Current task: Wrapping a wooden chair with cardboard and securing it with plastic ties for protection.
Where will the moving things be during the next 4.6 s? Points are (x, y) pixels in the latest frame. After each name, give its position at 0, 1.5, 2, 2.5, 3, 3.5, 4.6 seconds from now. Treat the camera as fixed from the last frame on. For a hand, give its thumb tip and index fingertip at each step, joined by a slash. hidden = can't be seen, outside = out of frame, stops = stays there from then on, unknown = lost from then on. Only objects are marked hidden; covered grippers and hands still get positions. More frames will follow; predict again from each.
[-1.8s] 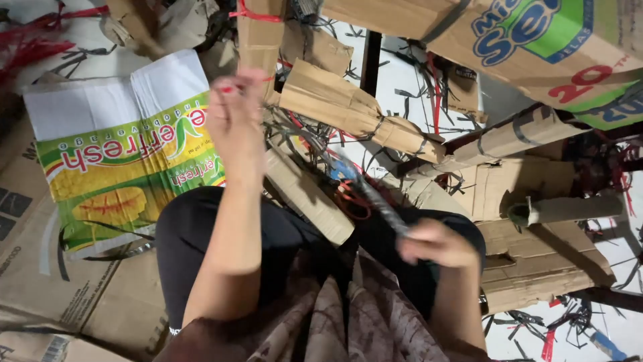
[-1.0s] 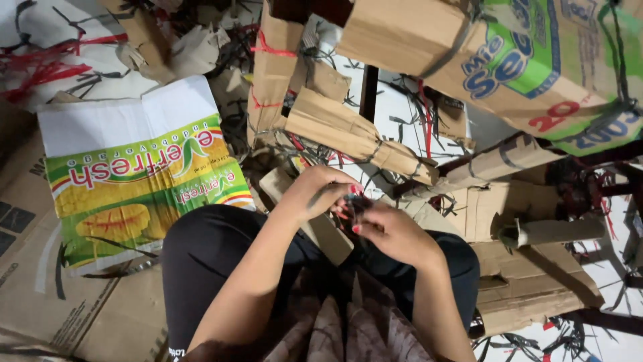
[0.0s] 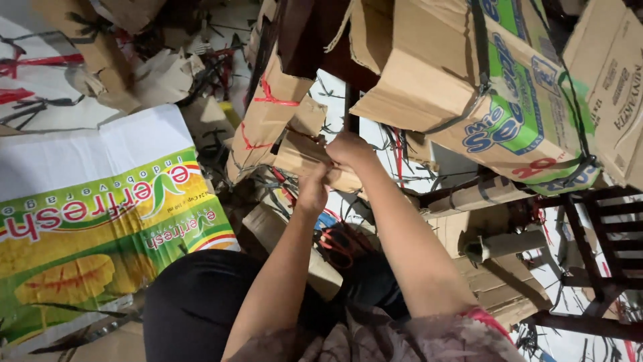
long black plastic tie: (330, 161) (342, 184) (356, 186) (352, 181) (349, 175) (346, 171) (351, 178)
left hand: (330, 167)/(320, 154) (330, 207)/(348, 187) (348, 193)/(354, 192) (357, 193)/(358, 185) (346, 184)/(347, 172) (347, 182)/(343, 174) (350, 185)/(356, 172)
right hand: (330, 149)/(340, 148) (355, 185)/(345, 173) (362, 201)/(360, 193) (361, 192)/(360, 194) (353, 183)/(353, 180) (362, 181)/(354, 183) (348, 193)/(356, 183)

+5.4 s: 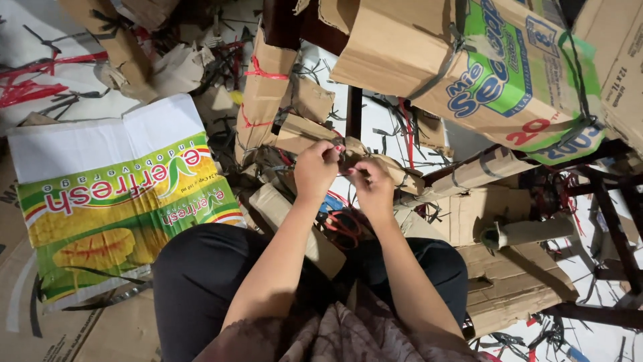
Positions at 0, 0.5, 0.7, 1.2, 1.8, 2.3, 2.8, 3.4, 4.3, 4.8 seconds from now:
left hand: (337, 151)/(336, 154) (334, 148)/(331, 150) (332, 149)/(329, 150) (341, 147)/(336, 151) (342, 146)/(340, 153) (332, 143)/(338, 159) (352, 161)/(349, 153) (338, 171)/(344, 143) (336, 167)/(341, 138) (337, 170)/(335, 167)
right hand: (351, 168)/(353, 169) (357, 164)/(351, 174) (354, 188)/(352, 192) (351, 187)/(347, 197) (349, 175)/(345, 180) (347, 181)/(346, 190) (358, 173)/(357, 179) (354, 161)/(357, 163) (346, 169)/(344, 162) (350, 174)/(346, 166)

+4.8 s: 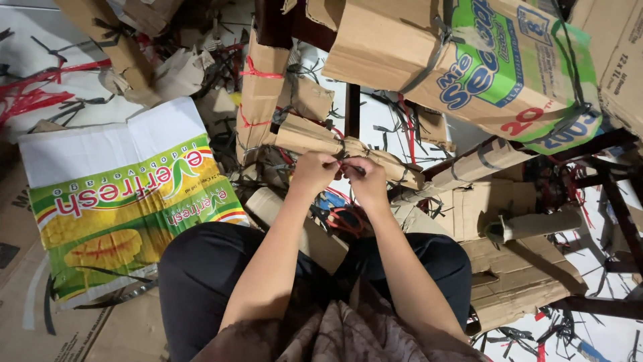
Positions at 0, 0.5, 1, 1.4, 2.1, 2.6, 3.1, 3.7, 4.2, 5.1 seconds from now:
red-handled scissors: (344, 218) (344, 218) (344, 218) (338, 221) (375, 227) (360, 208) (359, 201) (347, 207) (342, 209) (346, 212)
short black plastic strip: hidden hidden hidden hidden hidden hidden hidden (310, 190) (293, 188) (313, 162)
left hand: (337, 166)/(335, 163) (323, 154)/(319, 158) (338, 167)/(337, 166) (331, 166)/(327, 165) (321, 169)/(320, 167) (321, 171)/(318, 169) (322, 173)/(319, 172) (307, 188)/(305, 182) (284, 186)/(283, 188) (302, 165)/(302, 156)
right hand: (349, 170)/(345, 162) (354, 168)/(360, 172) (349, 185)/(353, 186) (348, 230)/(346, 219) (371, 241)/(369, 218) (359, 211)/(358, 223) (359, 199)/(355, 218) (340, 212)/(349, 225) (349, 215)/(355, 211) (316, 176)/(312, 185)

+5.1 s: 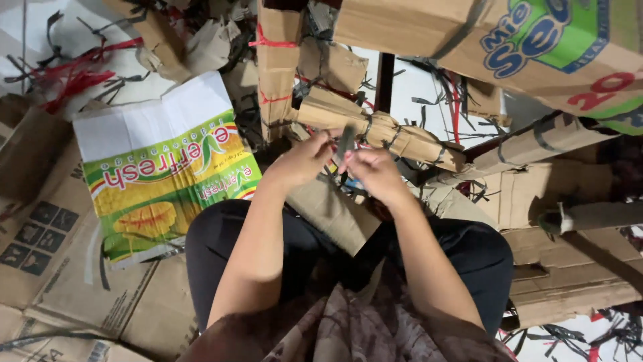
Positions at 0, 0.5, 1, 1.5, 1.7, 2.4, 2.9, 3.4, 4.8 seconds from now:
red-handled scissors: (381, 201) (382, 206) (379, 198) (377, 194) (386, 188) (403, 211) (389, 214) (392, 213) (408, 230)
short black plastic strip: (346, 146) (359, 142) (359, 175) (317, 116) (330, 125) (343, 138) (348, 142) (372, 165) (345, 134)
small curled cardboard piece: (330, 209) (318, 222) (311, 203) stops
left hand: (332, 149)/(334, 139) (342, 208)/(339, 214) (358, 175)/(361, 168) (318, 115)/(325, 119) (340, 124)/(349, 126) (357, 137)/(366, 137) (364, 141)/(370, 142) (386, 169)/(390, 172) (361, 171)/(335, 172)
right hand: (348, 162)/(344, 171) (375, 150)/(370, 173) (369, 189)/(371, 208) (379, 208)/(389, 200) (382, 204)/(391, 189) (392, 233)/(411, 218) (384, 230)/(390, 224) (386, 218)/(398, 225) (444, 229)/(383, 258)

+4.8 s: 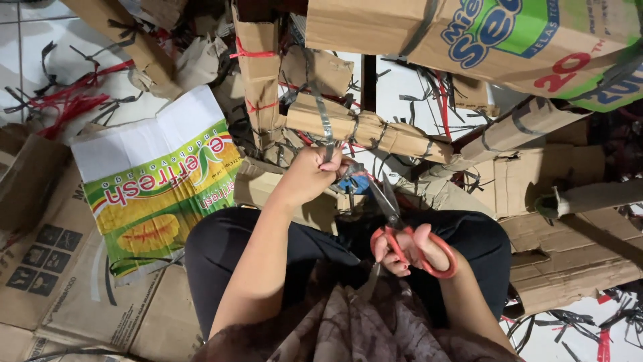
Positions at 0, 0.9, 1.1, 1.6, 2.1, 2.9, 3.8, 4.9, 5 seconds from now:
red-handled scissors: (397, 226) (390, 221) (389, 221) (391, 222) (389, 225) (389, 225) (384, 228) (392, 239) (389, 236)
short black plastic strip: (328, 136) (354, 146) (356, 146) (356, 148) (365, 156) (367, 158) (358, 154) (323, 133) (326, 132)
left hand: (347, 171)/(320, 173) (347, 172)/(325, 180) (350, 174)/(328, 182) (358, 172)/(327, 184) (357, 176)/(330, 186) (342, 181)/(329, 186) (339, 174)/(330, 185) (333, 168)/(322, 159) (340, 168)/(323, 162)
right hand: (431, 222)/(376, 255) (427, 212)/(397, 259) (427, 214)/(395, 259) (446, 227)/(391, 259) (416, 224)/(393, 258) (412, 221)/(395, 255) (399, 225)/(387, 258) (443, 242)/(393, 268) (438, 242)/(388, 261)

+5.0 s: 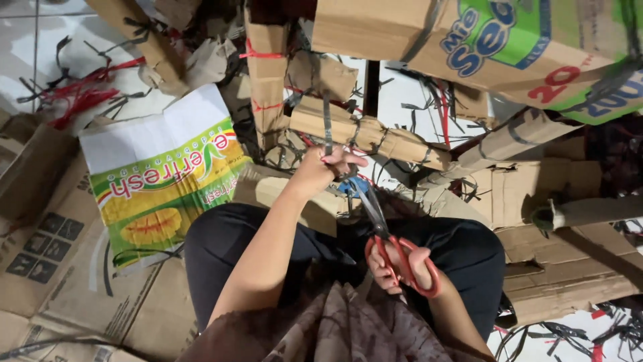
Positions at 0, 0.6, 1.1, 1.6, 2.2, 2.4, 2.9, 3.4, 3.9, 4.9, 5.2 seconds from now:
red-handled scissors: (386, 238) (376, 210) (376, 216) (391, 198) (365, 201) (366, 201) (369, 202) stops
short black plastic strip: (328, 136) (349, 145) (353, 153) (332, 195) (354, 148) (360, 160) (349, 170) (374, 174) stops
left hand: (340, 171)/(324, 165) (342, 177)/(332, 183) (346, 169)/(329, 180) (363, 206)/(365, 210) (353, 177)/(371, 172) (359, 181)/(382, 170) (359, 169)/(361, 181) (372, 195)/(369, 182) (372, 181)/(371, 174) (366, 181)/(372, 177) (369, 177)/(370, 175)
right hand: (434, 246)/(385, 265) (427, 217)/(365, 237) (426, 224)/(374, 248) (403, 192)/(394, 231) (367, 209)/(366, 195) (351, 218)/(350, 213) (356, 225)/(355, 215) (375, 174)/(380, 171) (374, 180)/(380, 188) (382, 182)/(386, 179) (378, 178)/(378, 175)

